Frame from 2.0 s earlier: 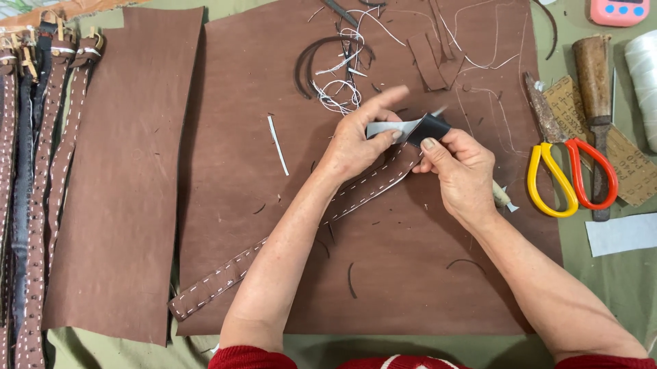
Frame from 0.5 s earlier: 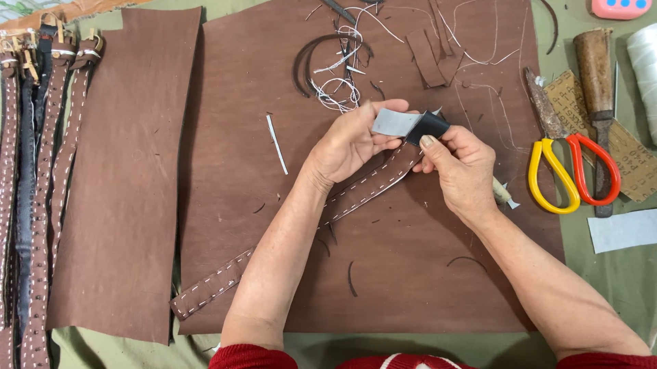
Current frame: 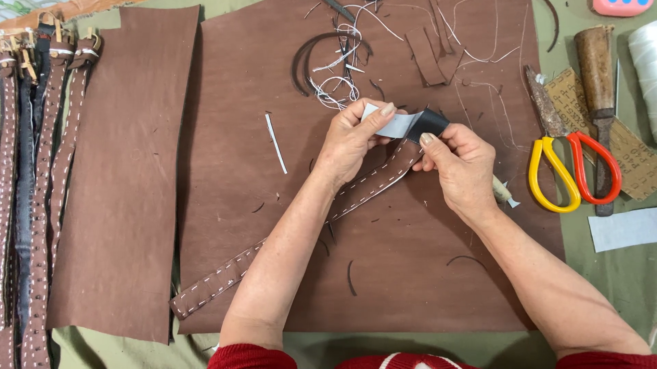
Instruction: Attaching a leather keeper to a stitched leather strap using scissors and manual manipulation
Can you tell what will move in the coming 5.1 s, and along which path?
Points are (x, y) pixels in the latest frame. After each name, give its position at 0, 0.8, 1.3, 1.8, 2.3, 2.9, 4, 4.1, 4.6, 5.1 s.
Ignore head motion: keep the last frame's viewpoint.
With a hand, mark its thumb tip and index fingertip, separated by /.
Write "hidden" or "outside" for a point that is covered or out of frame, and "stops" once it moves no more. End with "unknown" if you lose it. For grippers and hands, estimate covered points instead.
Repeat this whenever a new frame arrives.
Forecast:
brown leather strap with white stitching: (341, 203) (342, 201) (348, 203) (350, 203) (347, 203) (354, 202) (288, 229) stops
black leather keeper strip with gray backing: (417, 124) (421, 122) (431, 135) (432, 134) (431, 133) (432, 138) (426, 123) stops
left hand: (392, 106)/(392, 104) (379, 111)/(403, 90) (416, 132)/(416, 111) (420, 131)/(415, 108) (417, 129)/(412, 108) (420, 128)/(412, 106) (409, 116)/(399, 100) (408, 116)/(398, 100) (411, 118)/(401, 102) (414, 119)/(404, 105)
right hand: (424, 137)/(425, 142) (428, 133)/(428, 138) (424, 138)/(427, 143) (426, 138)/(426, 143) (425, 139)/(428, 144) (425, 142)/(429, 147) (439, 143)/(441, 115) (440, 136)/(441, 112) (437, 129)/(436, 124) (432, 132)/(436, 130)

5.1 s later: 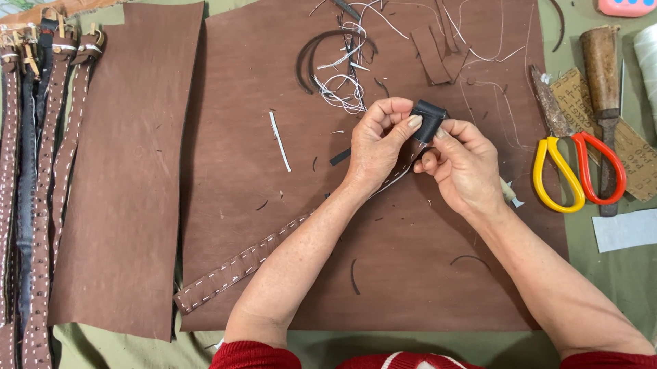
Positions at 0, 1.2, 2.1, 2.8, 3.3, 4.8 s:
left hand: (419, 117)/(409, 103) (423, 122)/(414, 103) (419, 122)/(414, 102) (421, 122)/(413, 103) (426, 124)/(418, 103) (425, 124)/(421, 109)
right hand: (437, 130)/(441, 128) (431, 134)/(431, 127) (431, 132)/(431, 123) (428, 132)/(447, 112) (430, 134)/(438, 130) (433, 133)/(435, 128)

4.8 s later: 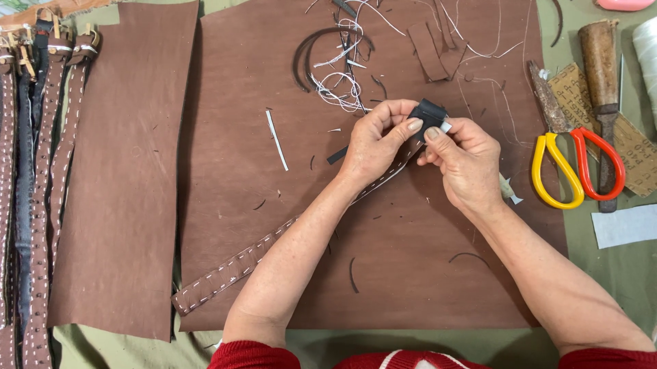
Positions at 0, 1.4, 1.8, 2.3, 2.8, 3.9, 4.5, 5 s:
brown leather strap with white stitching: (287, 227) (285, 229) (351, 197) (351, 198) (352, 199) (289, 226) stops
left hand: (422, 122)/(418, 106) (422, 132)/(417, 97) (424, 135)/(420, 96) (419, 132)/(421, 98) (422, 132)/(427, 103) (416, 127)/(422, 130) (415, 131)/(422, 131) (417, 140)/(429, 137)
right hand: (430, 130)/(432, 125) (435, 123)/(433, 127) (435, 124)/(431, 123) (432, 126)/(429, 119) (432, 127)/(438, 117) (441, 125)/(440, 115) (454, 120)/(456, 109) (438, 122)/(439, 109)

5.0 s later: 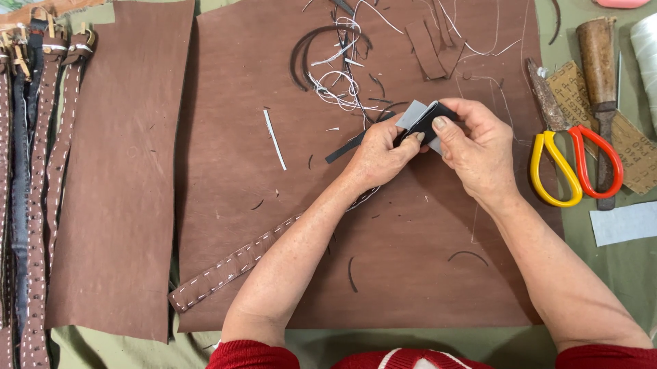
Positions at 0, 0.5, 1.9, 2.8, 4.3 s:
brown leather strap with white stitching: (289, 223) (292, 222) (290, 223) (291, 222) (304, 218)
left hand: (416, 138)/(428, 135) (426, 133)/(426, 118) (412, 116)/(424, 110) (433, 128)/(427, 107) (420, 117)/(414, 103)
right hand: (437, 120)/(438, 107) (441, 119)/(441, 113) (443, 116)/(444, 112) (442, 119)/(441, 114) (435, 127)/(431, 123)

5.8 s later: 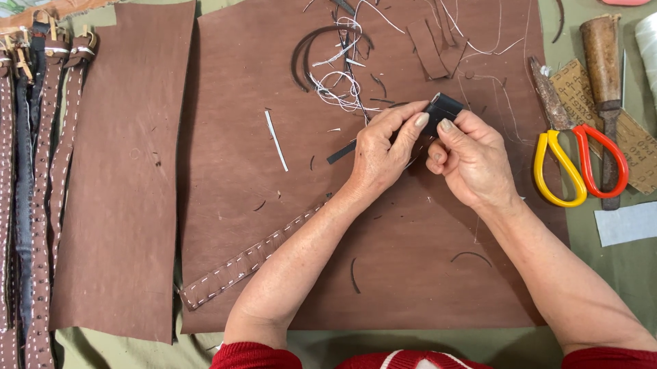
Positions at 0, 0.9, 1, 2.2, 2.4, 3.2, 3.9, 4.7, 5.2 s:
brown leather strap with white stitching: (306, 218) (307, 216) (307, 216) (365, 186) (348, 202) (340, 192) (315, 214) stops
black leather keeper strip with gray backing: (442, 111) (437, 109) (436, 109) (488, 83) (481, 91) (454, 109) (458, 94) stops
left hand: (426, 115)/(429, 98) (433, 122)/(428, 104) (432, 121)/(429, 105) (354, 218)/(357, 198) (311, 252)/(311, 232) (342, 172)/(343, 156) (447, 100)/(445, 87) (441, 98)/(439, 77) (445, 102)/(442, 78)
right hand: (439, 123)/(433, 120) (440, 122)/(442, 111) (440, 118)/(443, 104) (485, 91)/(491, 96) (480, 97)/(486, 105) (452, 115)/(459, 119) (461, 104)/(459, 105) (455, 107)/(453, 101) (460, 106)/(457, 100)

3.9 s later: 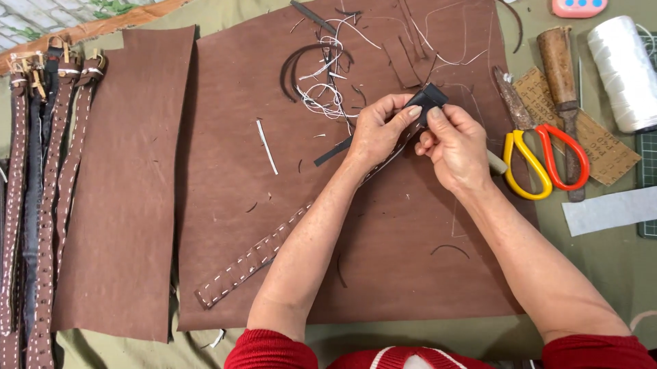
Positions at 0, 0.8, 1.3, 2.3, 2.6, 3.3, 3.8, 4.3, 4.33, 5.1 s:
black leather keeper strip with gray backing: (427, 101) (420, 99) (422, 102) (425, 102) (428, 103) (447, 97) (467, 87) (395, 146) stops
left hand: (418, 108)/(417, 96) (412, 106)/(410, 87) (416, 109)/(413, 88) (417, 108)/(415, 87) (424, 121)/(420, 90) (424, 121)/(419, 92) (405, 103)/(402, 85) (365, 83)/(363, 77) (365, 83)/(362, 78) (375, 86)/(370, 77)
right hand: (431, 111)/(430, 112) (426, 113)/(425, 108) (430, 113)/(427, 107) (436, 112)/(447, 97) (444, 106)/(451, 97) (472, 95)/(471, 89) (489, 88)/(493, 86) (410, 134)/(409, 128) (411, 134)/(410, 128) (402, 72)/(412, 66)

